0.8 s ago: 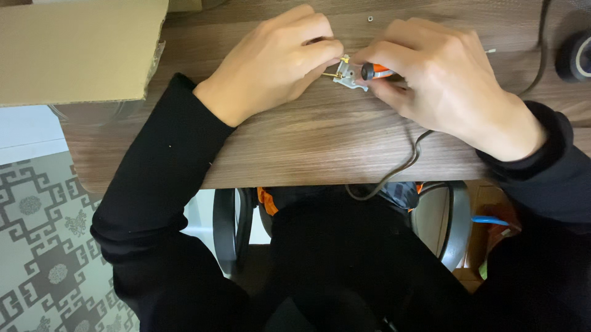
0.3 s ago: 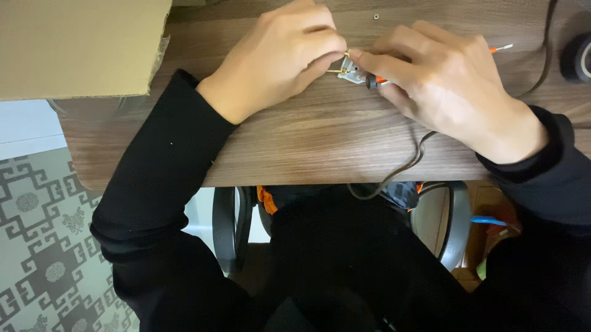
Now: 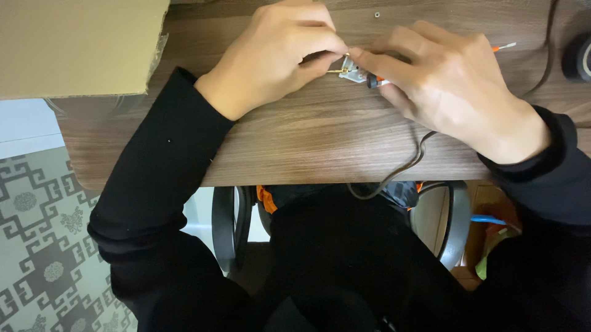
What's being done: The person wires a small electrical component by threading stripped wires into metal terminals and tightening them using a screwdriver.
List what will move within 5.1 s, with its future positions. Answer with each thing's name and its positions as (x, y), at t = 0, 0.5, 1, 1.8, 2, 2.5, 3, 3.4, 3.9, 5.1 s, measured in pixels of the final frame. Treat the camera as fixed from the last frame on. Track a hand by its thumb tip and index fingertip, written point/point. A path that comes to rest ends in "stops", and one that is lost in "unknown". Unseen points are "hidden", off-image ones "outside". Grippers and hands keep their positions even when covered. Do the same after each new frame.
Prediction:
orange screwdriver: (380, 80) (378, 85) (380, 87) (388, 76) (389, 76) (389, 78) (390, 76) (389, 75) (413, 71) (554, 41)
open grey plug with brass pins and cord: (354, 70) (352, 71) (355, 70) (361, 67) (362, 65) (362, 65) (363, 65) (363, 64) (382, 55) (382, 58)
left hand: (342, 50)/(337, 55) (344, 52)/(343, 54) (351, 45)/(352, 51) (351, 42)/(353, 56) (343, 49)/(346, 46) (345, 59)/(336, 66) (340, 54)/(337, 67) (343, 52)/(339, 65) (372, 67)/(373, 60) (367, 60)/(370, 54)
right hand: (383, 71)/(356, 54) (380, 77)/(357, 54) (392, 72)/(362, 56) (404, 54)/(363, 50) (405, 57)/(365, 51) (402, 53)/(364, 49) (404, 49)/(366, 48) (402, 54)/(366, 50) (374, 66)/(378, 56) outside/(545, 35)

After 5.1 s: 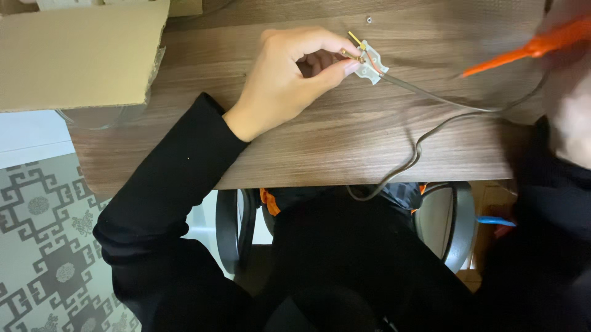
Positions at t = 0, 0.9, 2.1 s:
orange screwdriver: (549, 41) (462, 35) (456, 31)
right hand: outside/(541, 35) (485, 7)/(475, 41) outside/(460, 25)

